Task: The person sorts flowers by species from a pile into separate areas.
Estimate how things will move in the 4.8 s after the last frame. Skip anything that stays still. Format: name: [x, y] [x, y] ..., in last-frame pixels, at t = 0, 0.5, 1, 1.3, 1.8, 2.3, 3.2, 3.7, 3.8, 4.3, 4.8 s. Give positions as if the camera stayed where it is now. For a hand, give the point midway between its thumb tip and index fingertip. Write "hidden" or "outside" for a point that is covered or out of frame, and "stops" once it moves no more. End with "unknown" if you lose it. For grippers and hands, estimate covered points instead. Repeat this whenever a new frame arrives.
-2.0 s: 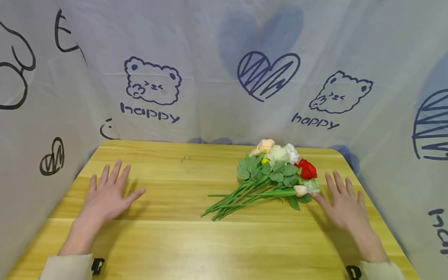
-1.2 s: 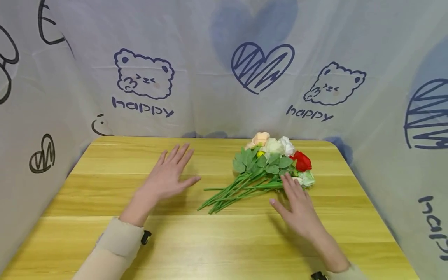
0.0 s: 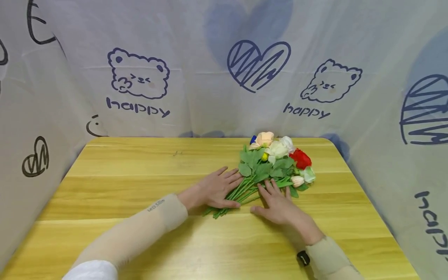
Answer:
bunch of mixed artificial flowers: [267, 169] [274, 172] [275, 169] [281, 168] [293, 167] [298, 168] stops
pale green rose: [294, 183] [303, 181] [303, 177] [306, 171] [314, 165] [316, 162] [317, 165] stops
red rose: [285, 170] [295, 170] [294, 166] [297, 160] [306, 157] [309, 155] stops
pale pink tulip: [270, 187] [281, 188] [290, 182] [297, 176] [308, 173] stops
left hand: [240, 189] [257, 187] [260, 187] [271, 188] [295, 192] [304, 194] stops
right hand: [253, 191] [271, 187] [269, 179] [275, 175] [291, 176] [296, 176] [312, 166] [311, 180] [310, 180] [312, 182] [321, 182]

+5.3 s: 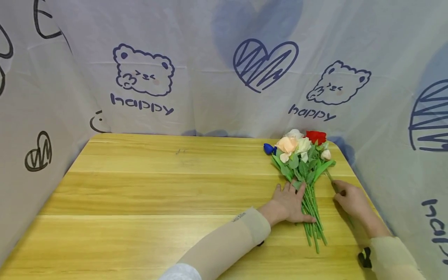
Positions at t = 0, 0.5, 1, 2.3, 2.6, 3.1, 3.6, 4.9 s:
pale green rose: [326, 170] [326, 170] [328, 169] [340, 166] [347, 163] [336, 160] [332, 157] [344, 159]
right hand: [327, 184] [327, 184] [330, 185] [339, 182] [346, 181] [334, 178] [331, 178] [341, 179]

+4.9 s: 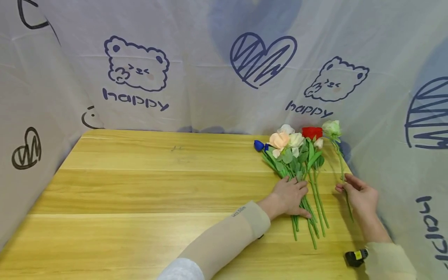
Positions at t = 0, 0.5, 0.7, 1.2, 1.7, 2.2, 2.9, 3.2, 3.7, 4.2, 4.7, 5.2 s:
pale green rose: [340, 156] [338, 150] [334, 147] [299, 139] [246, 135] [208, 140] [200, 138] [189, 135] [148, 136] [113, 144] [98, 155] [102, 163]
left hand: [304, 200] [305, 199] [305, 197] [282, 169] [241, 151] [216, 153] [206, 151] [193, 146] [153, 144] [118, 151] [102, 161] [102, 166]
right hand: [337, 176] [335, 173] [331, 171] [300, 166] [255, 164] [221, 170] [216, 174] [233, 167] [281, 164] [311, 173] [314, 182] [312, 184]

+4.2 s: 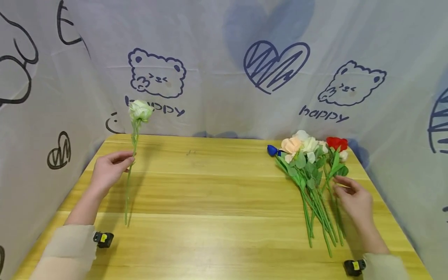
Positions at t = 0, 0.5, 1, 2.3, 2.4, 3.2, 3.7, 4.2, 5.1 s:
pale green rose: [134, 146] [120, 157] [123, 164] stops
red rose: [335, 171] [335, 171] [335, 171] [335, 171] [335, 171] [337, 170] [343, 164] [337, 160] [323, 154]
pale pink tulip: [328, 178] [328, 178] [328, 178] [328, 178] [328, 178] [328, 178] [328, 178] [328, 178] [319, 167]
left hand: [138, 154] [123, 163] [123, 168] [123, 171] [123, 170] [176, 141] [255, 160] [303, 188] [312, 196]
right hand: [327, 178] [330, 188] [328, 190] [329, 189] [330, 190] [332, 187] [333, 181] [328, 179] [322, 178]

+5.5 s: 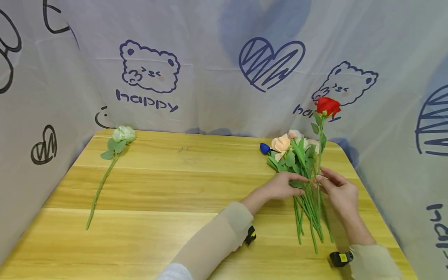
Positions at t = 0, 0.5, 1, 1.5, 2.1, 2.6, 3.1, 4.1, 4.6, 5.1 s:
red rose: [321, 145] [293, 130] [244, 130] [233, 134] [233, 135] [226, 135] [197, 134] [116, 145] [96, 148] [100, 156]
left hand: [301, 183] [270, 154] [237, 152] [230, 154] [229, 154] [221, 154] [192, 153] [111, 161] [96, 164] [99, 172]
right hand: [313, 170] [286, 161] [244, 165] [233, 168] [231, 170] [238, 172] [272, 175] [308, 187] [306, 191] [306, 191]

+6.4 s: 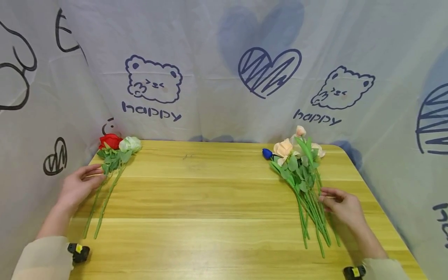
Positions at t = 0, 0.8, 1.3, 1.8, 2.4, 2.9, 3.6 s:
pale pink tulip: [312, 167] [288, 143] [249, 142] [228, 148] [227, 154] [226, 153] [201, 147]
left hand: [110, 169] [174, 150] [214, 154] [227, 161] [225, 166] [224, 164] [200, 159]
right hand: [313, 189] [288, 173] [252, 174] [232, 179] [227, 186] [228, 185] [253, 177]

